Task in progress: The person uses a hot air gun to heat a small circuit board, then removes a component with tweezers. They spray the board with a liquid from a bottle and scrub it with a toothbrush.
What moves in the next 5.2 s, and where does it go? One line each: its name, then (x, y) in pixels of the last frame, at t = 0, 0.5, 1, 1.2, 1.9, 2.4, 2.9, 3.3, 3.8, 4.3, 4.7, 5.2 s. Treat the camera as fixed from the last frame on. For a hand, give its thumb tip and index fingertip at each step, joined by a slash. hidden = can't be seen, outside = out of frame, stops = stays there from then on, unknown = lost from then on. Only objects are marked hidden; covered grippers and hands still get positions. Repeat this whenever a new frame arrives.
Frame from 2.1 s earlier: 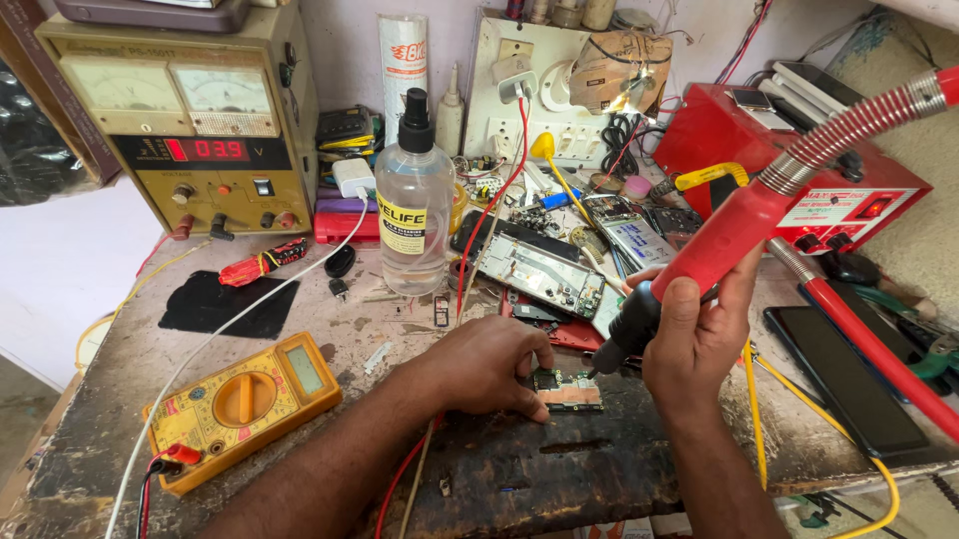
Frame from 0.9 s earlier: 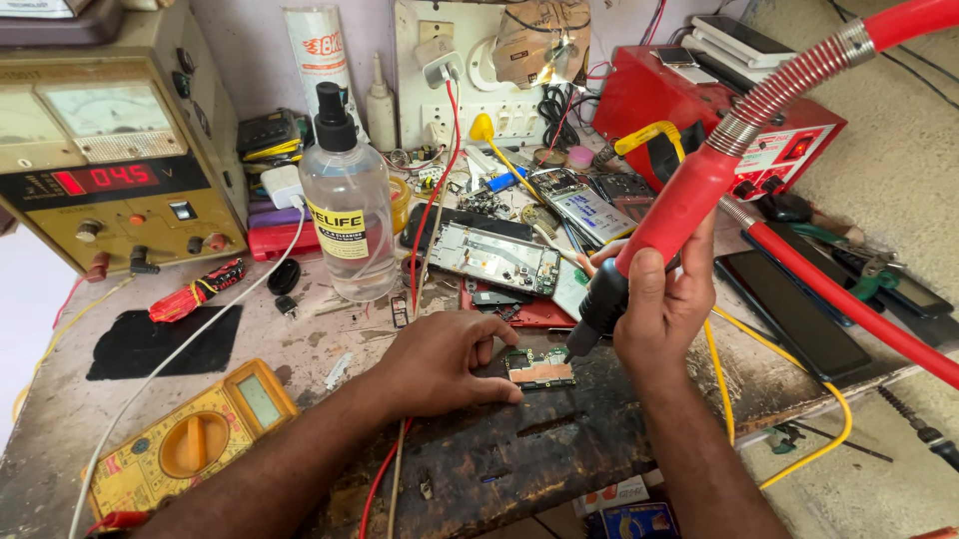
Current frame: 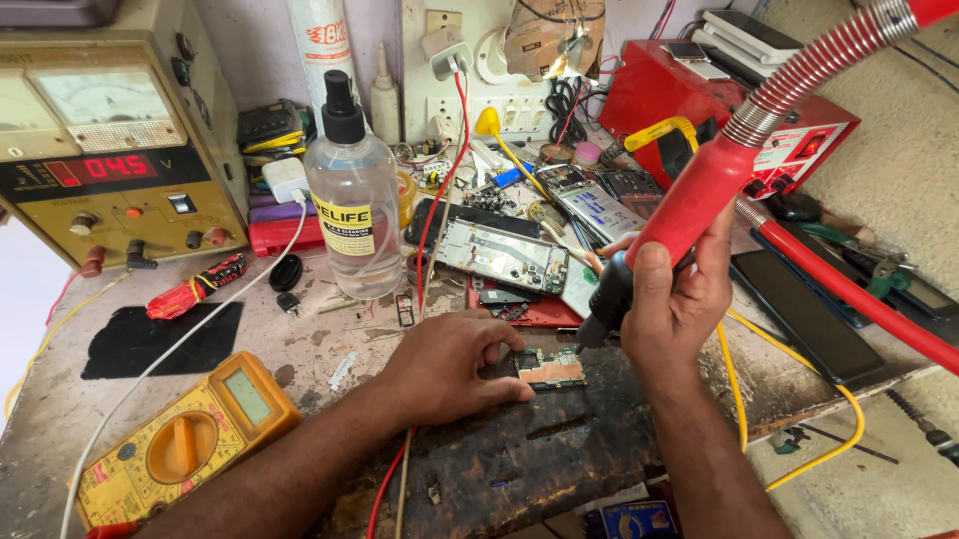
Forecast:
red hot air gun: (686, 210) (683, 211) (661, 208) (649, 207) (653, 208) (641, 206) (628, 210) (621, 217) (624, 220) (626, 218) (619, 228) (625, 230)
left hand: (528, 401)/(514, 351) (528, 398)/(517, 348) (529, 409)/(515, 344) (528, 406)/(515, 343) (527, 405)/(515, 328) (529, 402)/(504, 297) (530, 405)/(506, 279) (527, 404)/(501, 277) (527, 404)/(500, 277) (530, 404)/(501, 273) (530, 412)/(501, 274) (529, 424)/(504, 270)
right hand: (650, 242)/(714, 181) (656, 238)/(714, 182) (631, 244)/(691, 181) (617, 241)/(675, 177) (617, 241)/(676, 179) (604, 240)/(673, 178) (591, 245)/(659, 180) (587, 257)/(644, 188) (591, 263)/(647, 187) (592, 258)/(649, 184) (590, 267)/(638, 191) (599, 272)/(641, 192)

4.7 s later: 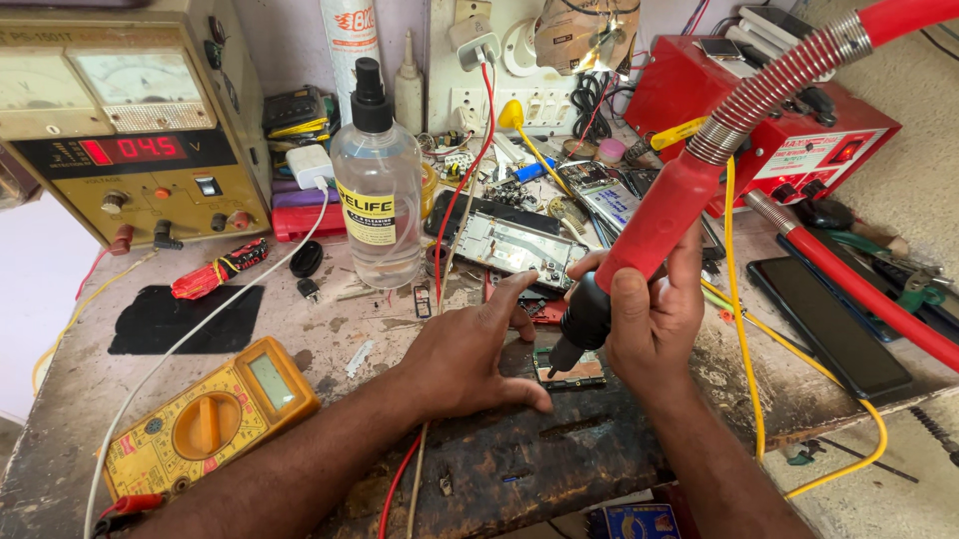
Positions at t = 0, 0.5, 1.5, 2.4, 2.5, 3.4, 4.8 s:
red hot air gun: (653, 231) (659, 232) (689, 228) (689, 225) (702, 220) (697, 218) (664, 222)
left hand: (549, 414)/(524, 272) (548, 425)/(528, 268) (549, 411)/(536, 273) (547, 401)/(545, 280) stops
right hand: (621, 270)/(674, 193) (630, 275)/(678, 194) (659, 265)/(699, 195) (651, 262)/(701, 182) (668, 259)/(712, 184) (658, 253)/(716, 191) (625, 268)/(691, 193)

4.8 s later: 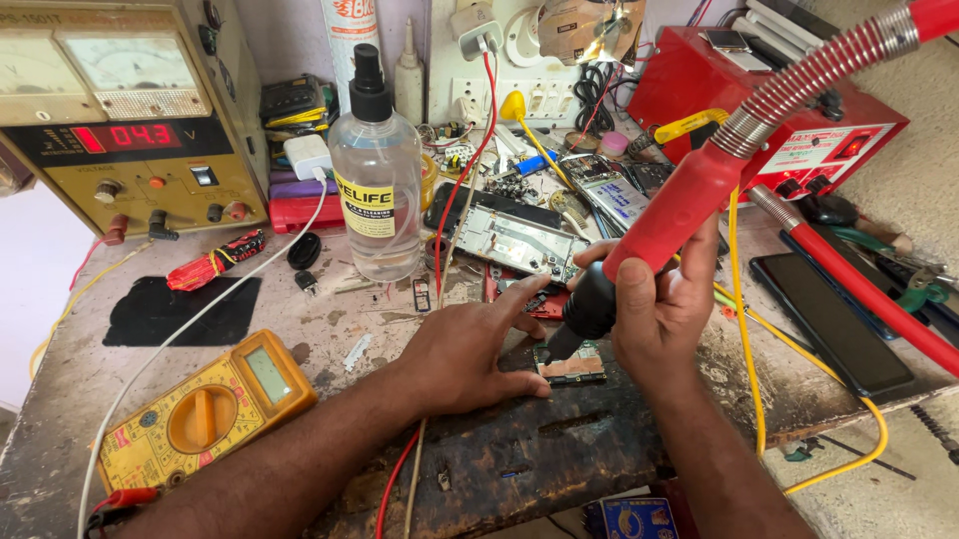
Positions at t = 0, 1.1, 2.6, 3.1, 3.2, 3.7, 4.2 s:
red hot air gun: (668, 217) (709, 211) (789, 242) (760, 227) (746, 222) (713, 209) (701, 213)
left hand: (547, 395)/(545, 273) (551, 394)/(553, 280) (549, 356)/(535, 346) (534, 336)/(529, 336) (544, 349)/(542, 331) (542, 411)/(542, 279) (539, 404)/(544, 279)
right hand: (628, 263)/(696, 187) (661, 245)/(731, 186) (769, 262)/(832, 214) (730, 253)/(800, 199) (713, 252)/(780, 192) (676, 243)/(743, 185) (666, 247)/(722, 182)

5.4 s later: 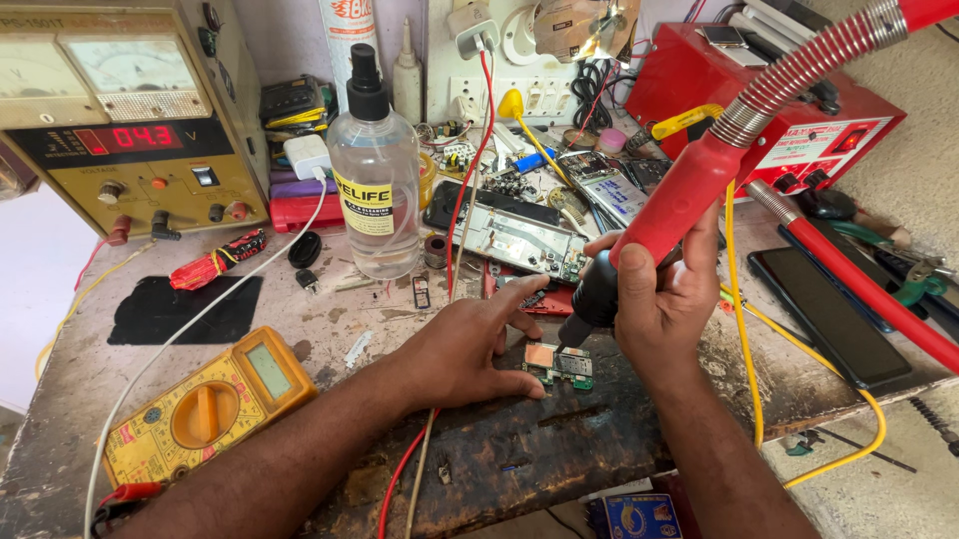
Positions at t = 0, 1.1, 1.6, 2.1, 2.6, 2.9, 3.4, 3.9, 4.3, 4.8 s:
red hot air gun: (670, 210) (678, 212) (683, 211) (663, 212) (672, 205) (677, 203) (691, 205) (692, 207) (700, 203) (683, 200)
left hand: (539, 400)/(543, 273) (536, 401)/(543, 273) (538, 401)/(542, 273) (537, 402)/(543, 273) (537, 402)/(543, 273) (537, 402)/(544, 272) (536, 402)/(543, 273) (536, 401)/(542, 273) (536, 402)/(543, 272) (539, 402)/(534, 252)
right hand: (629, 246)/(697, 179) (645, 252)/(694, 178) (649, 250)/(692, 181) (626, 252)/(674, 181) (628, 245)/(698, 178) (636, 243)/(704, 178) (651, 241)/(713, 179) (657, 237)/(715, 177) (662, 232)/(728, 174) (646, 235)/(714, 175)

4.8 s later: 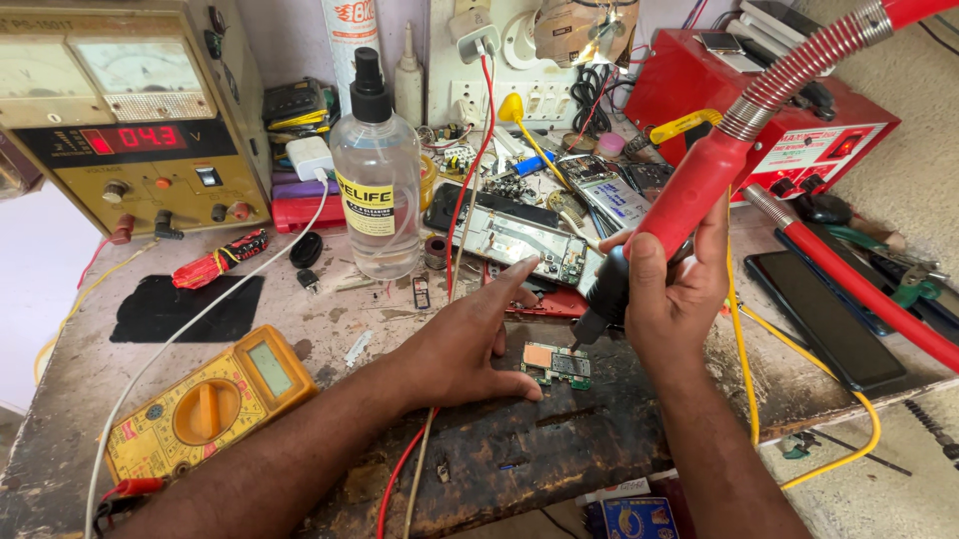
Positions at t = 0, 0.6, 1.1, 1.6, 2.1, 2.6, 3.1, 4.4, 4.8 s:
red hot air gun: (679, 202) (655, 207) (650, 214) (655, 210) (642, 218) (642, 224) (653, 219) (674, 206) (664, 214)
left hand: (538, 401)/(533, 253) (536, 408)/(531, 251) (537, 410)/(528, 250) (535, 425)/(517, 238) (534, 425)/(519, 243) (536, 421)/(526, 251) (535, 414)/(532, 252) (537, 404)/(534, 255) (536, 402)/(539, 261)
right hand: (643, 236)/(710, 177) (614, 244)/(687, 177) (612, 248)/(675, 178) (615, 245)/(683, 177) (607, 260)/(654, 191) (619, 263)/(663, 191) (630, 261)/(671, 185) (638, 240)/(702, 181) (631, 252)/(686, 181)

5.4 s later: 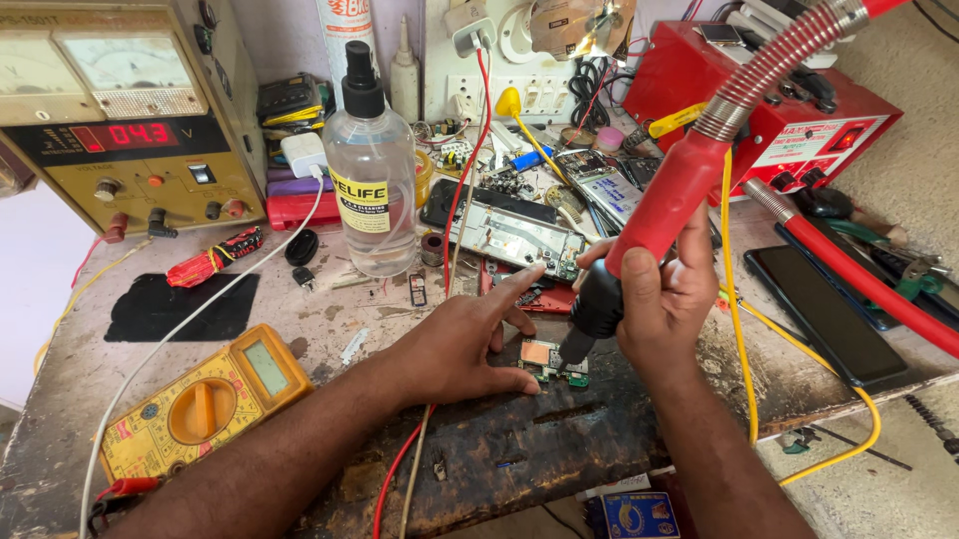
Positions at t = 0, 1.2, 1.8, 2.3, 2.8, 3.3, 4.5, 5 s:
red hot air gun: (664, 210) (667, 212) (679, 214) (702, 205) (714, 202) (686, 207) (697, 211) (748, 212)
small circuit board with copper foil: (554, 362) (554, 362) (554, 362) (554, 362) (554, 362) (554, 362) (554, 362) (544, 334)
left hand: (533, 397)/(539, 258) (534, 397)/(537, 258) (534, 395)/(539, 257) (533, 395)/(544, 263) (537, 394)/(547, 263) (535, 395)/(545, 262) (537, 396)/(545, 258) (521, 359)/(545, 257)
right hand: (633, 249)/(675, 175) (633, 254)/(679, 178) (649, 251)/(680, 183) (661, 235)/(726, 175) (668, 233)/(734, 176) (642, 244)/(711, 174) (657, 244)/(722, 185) (707, 237)/(793, 191)

